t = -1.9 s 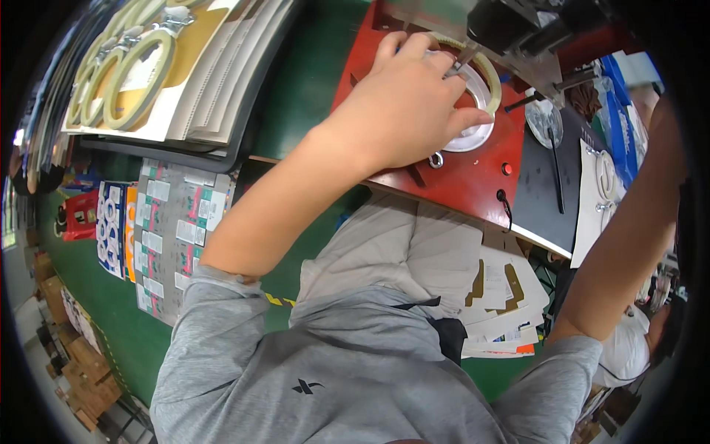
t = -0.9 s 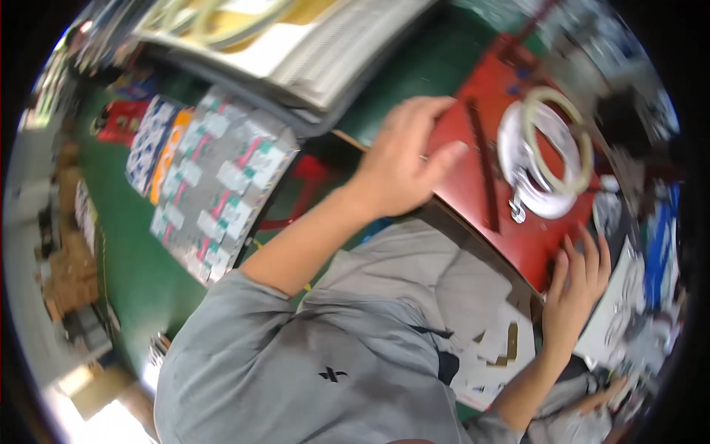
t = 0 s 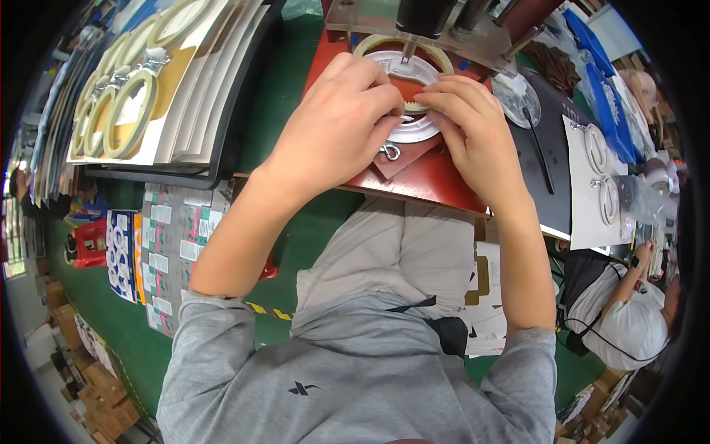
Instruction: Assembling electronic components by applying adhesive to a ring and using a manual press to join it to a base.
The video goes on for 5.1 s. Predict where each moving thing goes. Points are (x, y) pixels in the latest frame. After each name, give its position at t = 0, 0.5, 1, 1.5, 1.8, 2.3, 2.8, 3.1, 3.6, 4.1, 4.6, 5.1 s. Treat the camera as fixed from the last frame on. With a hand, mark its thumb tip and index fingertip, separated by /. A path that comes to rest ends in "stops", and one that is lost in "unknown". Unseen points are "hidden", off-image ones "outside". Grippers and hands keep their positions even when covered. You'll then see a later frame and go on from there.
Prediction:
cream toothed ring with metal clasp: (404, 73) (400, 78) (403, 78) (403, 78) (403, 84) (400, 94) (401, 93) (397, 99) (410, 96) (366, 90) (413, 173) (587, 183)
white plastic ring base: (404, 95) (404, 95) (404, 95) (404, 95) (404, 95) (404, 95) (404, 95) (404, 95) (404, 95) (373, 93) (428, 179) (584, 184)
left hand: (393, 119)/(393, 108) (361, 121)/(366, 113) (362, 127)/(363, 118) (360, 146)/(373, 119) (351, 152)/(370, 120) (359, 105)/(350, 93) (362, 83)/(364, 67) (361, 91)/(365, 79) (360, 82)/(350, 61) (339, 77)/(325, 71) (377, 202)/(380, 159) (479, 285)/(487, 271)
right hand: (437, 116)/(429, 100) (426, 120)/(416, 108) (428, 120)/(418, 105) (432, 125)/(421, 107) (422, 135)/(410, 115) (410, 138)/(399, 120) (421, 132)/(410, 104) (407, 93)/(427, 61) (587, 109)/(605, 70) unknown

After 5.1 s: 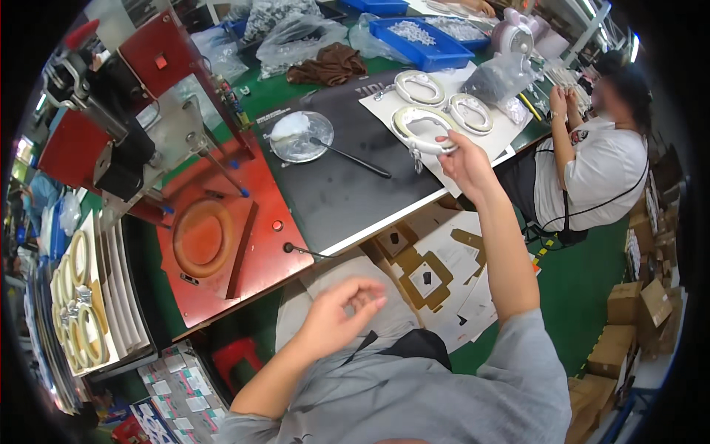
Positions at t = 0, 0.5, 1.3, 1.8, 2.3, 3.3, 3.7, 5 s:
cream toothed ring with metal clasp: (425, 128) (381, 98) (372, 105) stops
white plastic ring base: (425, 131) (381, 100) (371, 106) stops
printed cardboard sheet with white back: (175, 394) (175, 394) (192, 409) (180, 420) (190, 382) (472, 308) (408, 274) (408, 274)
white plastic ring base: hidden hidden hidden hidden hidden (202, 372) (185, 312) (207, 238)
left hand: (377, 305)/(378, 288) (342, 326)/(340, 316) (210, 399)/(193, 405) (210, 439)/(201, 423) outside (196, 377)/(185, 364) (183, 346)/(155, 317) (86, 263)/(85, 275)
right hand: (448, 133)/(434, 143) (396, 94)/(399, 112) (290, 311)/(294, 316) (279, 322)/(276, 320) (224, 336)/(220, 330) (551, 327)/(545, 327) (480, 283)/(485, 287) (285, 341)/(271, 337)

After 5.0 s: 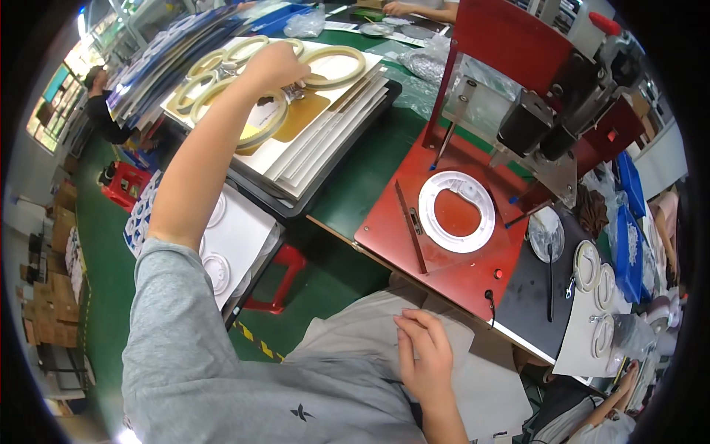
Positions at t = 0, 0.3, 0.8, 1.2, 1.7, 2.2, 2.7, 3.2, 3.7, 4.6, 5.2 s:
cream toothed ring with metal clasp: (331, 67) (376, 98) (444, 304) (456, 307) (434, 290) (434, 296) (434, 300) (471, 323) (444, 344) (424, 332) (428, 256)
black toothbrush: (550, 282) (550, 282) (550, 282) (550, 282) (550, 282) (549, 272) (557, 254) (549, 321) (483, 298) (575, 287) (551, 274)
left hand: (312, 69)/(293, 72) (345, 90)/(337, 84) (408, 283)/(415, 258) (411, 302)/(416, 279) (402, 284)/(414, 266) (400, 289)/(413, 269) (397, 289)/(411, 269) (432, 276)/(462, 256) (422, 280)/(445, 264) (398, 307)/(425, 297) (387, 239)/(400, 216)
right hand: (402, 332)/(401, 320) (415, 330)/(414, 316) (464, 317)/(464, 303) (483, 312)/(498, 301) (553, 302)/(560, 297) (551, 289)/(555, 293) (562, 274)/(563, 270) (555, 346)/(550, 331) (517, 326)/(517, 306) (580, 324)/(573, 308) (552, 295)/(555, 289)

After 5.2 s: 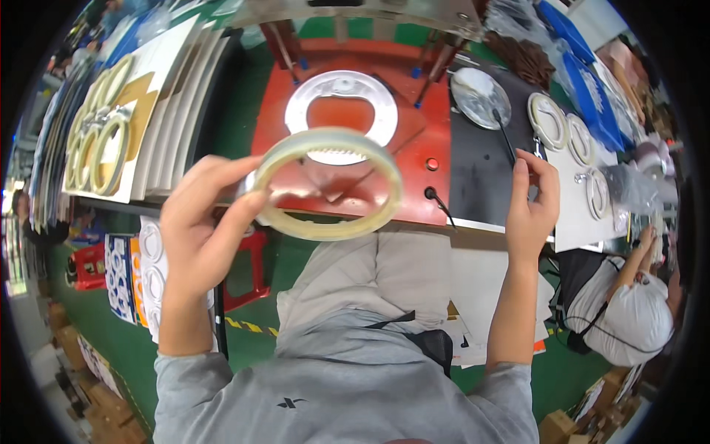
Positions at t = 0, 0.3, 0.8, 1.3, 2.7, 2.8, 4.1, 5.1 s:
cream toothed ring with metal clasp: (328, 184) (365, 151) (340, 96) (290, 126) (361, 91) (313, 97) (343, 95) (346, 97)
black toothbrush: (507, 141) (506, 156) stops
left hand: (258, 195)/(259, 162) (313, 141)/(300, 129) (306, 122)/(298, 122) (288, 142)/(282, 115) (325, 122)/(323, 104) (307, 115)/(304, 100) (310, 142)/(312, 129) (331, 142)/(330, 131)
right hand: (518, 165)/(518, 157) (363, 191)/(371, 158) (363, 136)/(361, 119) unknown

